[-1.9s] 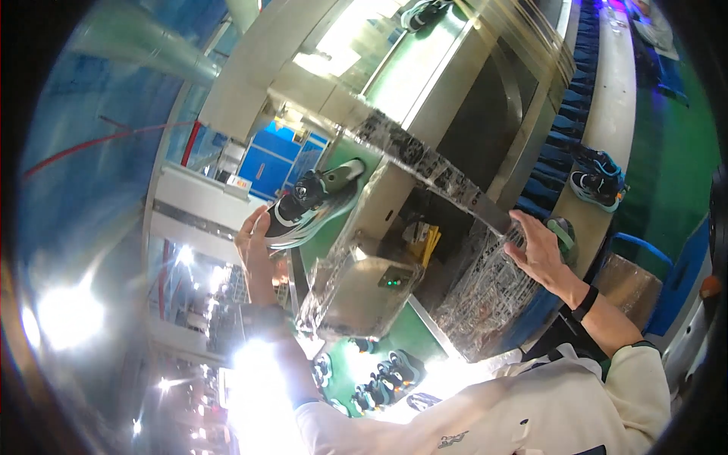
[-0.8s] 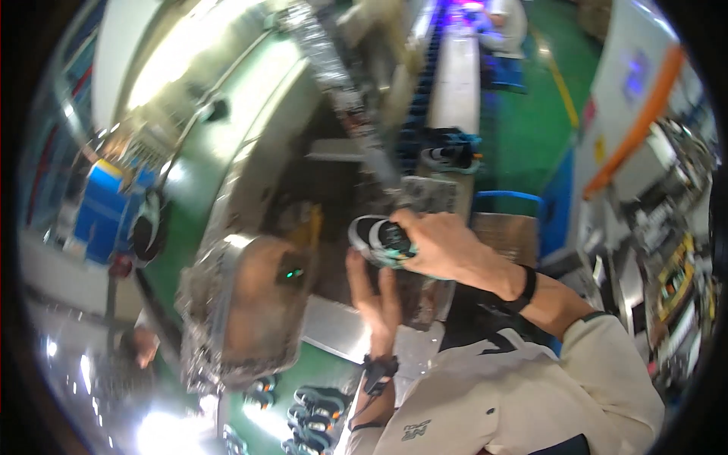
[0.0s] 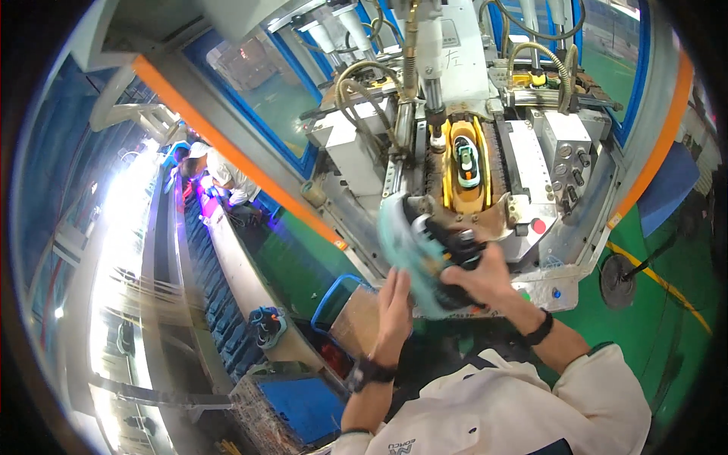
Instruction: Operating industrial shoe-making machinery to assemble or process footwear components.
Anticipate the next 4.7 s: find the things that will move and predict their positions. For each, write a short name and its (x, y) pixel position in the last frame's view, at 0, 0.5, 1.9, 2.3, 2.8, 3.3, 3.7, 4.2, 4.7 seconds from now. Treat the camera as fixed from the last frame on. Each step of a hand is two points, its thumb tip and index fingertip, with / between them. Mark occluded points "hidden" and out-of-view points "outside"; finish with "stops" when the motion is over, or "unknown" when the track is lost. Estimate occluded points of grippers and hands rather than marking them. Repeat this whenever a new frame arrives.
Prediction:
black and turquoise sneaker: (430, 253) (570, 179) (472, 159) stops
black and turquoise sneaker: (465, 160) (467, 153) (391, 394) outside outside outside hidden hidden hidden
black and turquoise sneaker: outside outside outside outside outside outside outside outside (256, 417)
left hand: (404, 273)/(410, 261) (480, 169)/(453, 164) (410, 407)/(409, 402) outside outside outside unknown
right hand: (447, 274)/(453, 232) (579, 188)/(589, 163) (441, 294)/(435, 291) (441, 276)/(436, 271) (359, 276)/(357, 265) (252, 352)/(244, 343) (253, 362)/(250, 354) (240, 389)/(233, 380) (267, 421)/(245, 404)

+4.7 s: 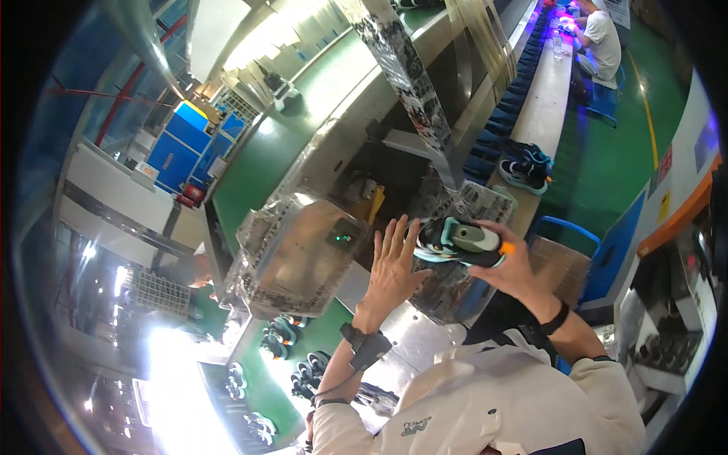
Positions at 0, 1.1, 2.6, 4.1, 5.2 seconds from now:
black and turquoise sneaker: hidden hidden (659, 390) (347, 353) hidden
black and turquoise sneaker: (461, 242) (496, 263) hidden hidden hidden
black and turquoise sneaker: (280, 90) hidden hidden hidden (229, 155)
left hand: (425, 267)/(418, 220) (454, 285)/(459, 251) (643, 391)/(644, 383) (353, 358)/(351, 358) (234, 172)/(218, 177)
right hand: (471, 268)/(479, 226) (494, 286)/(526, 247) unknown

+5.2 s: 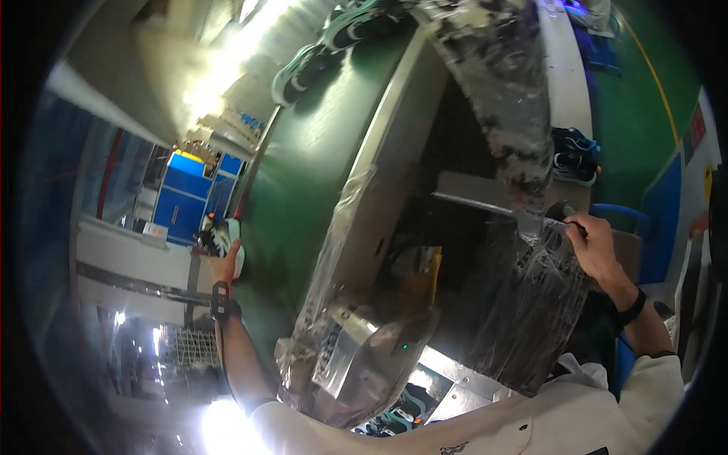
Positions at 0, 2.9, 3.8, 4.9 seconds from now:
black and turquoise sneaker: hidden hidden (675, 339) (669, 358)

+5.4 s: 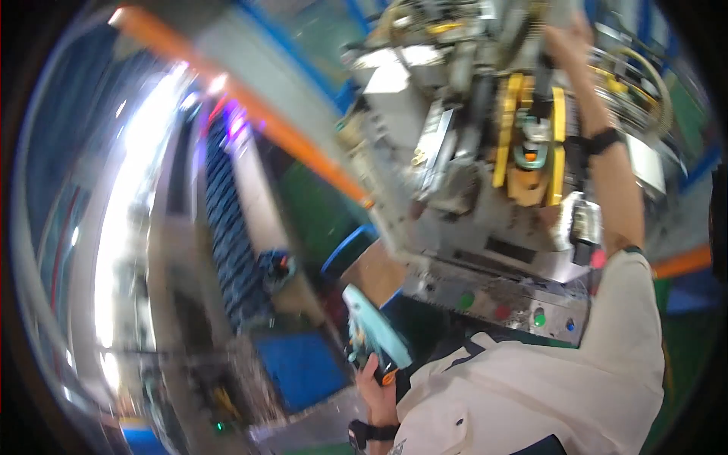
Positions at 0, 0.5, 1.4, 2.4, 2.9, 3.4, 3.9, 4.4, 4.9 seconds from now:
black and turquoise sneaker: (373, 333) (363, 405) outside hidden hidden hidden hidden hidden outside
black and turquoise sneaker: (530, 139) (530, 139) (530, 139) (530, 139) (530, 139) (522, 141) (495, 211) (357, 337) (373, 415)
black and turquoise sneaker: hidden (165, 441) (163, 420) (202, 389) (478, 265) (623, 233) (554, 156) (518, 146) (526, 155)
left hand: (369, 360)/(368, 348) (371, 411)/(371, 407) outside (224, 397)/(225, 368) (465, 284)/(457, 254) (534, 158)/(504, 142) (478, 234)/(478, 227) (367, 364)/(364, 354) (382, 417)/(383, 412)
right hand: (518, 38)/(522, 26) (273, 176)/(260, 160) (152, 367)/(136, 371) (192, 363)/(187, 336) (483, 292)/(507, 251) (628, 250)/(647, 227) (553, 142)/(570, 131) (502, 180)/(502, 168) (459, 275)/(453, 268)

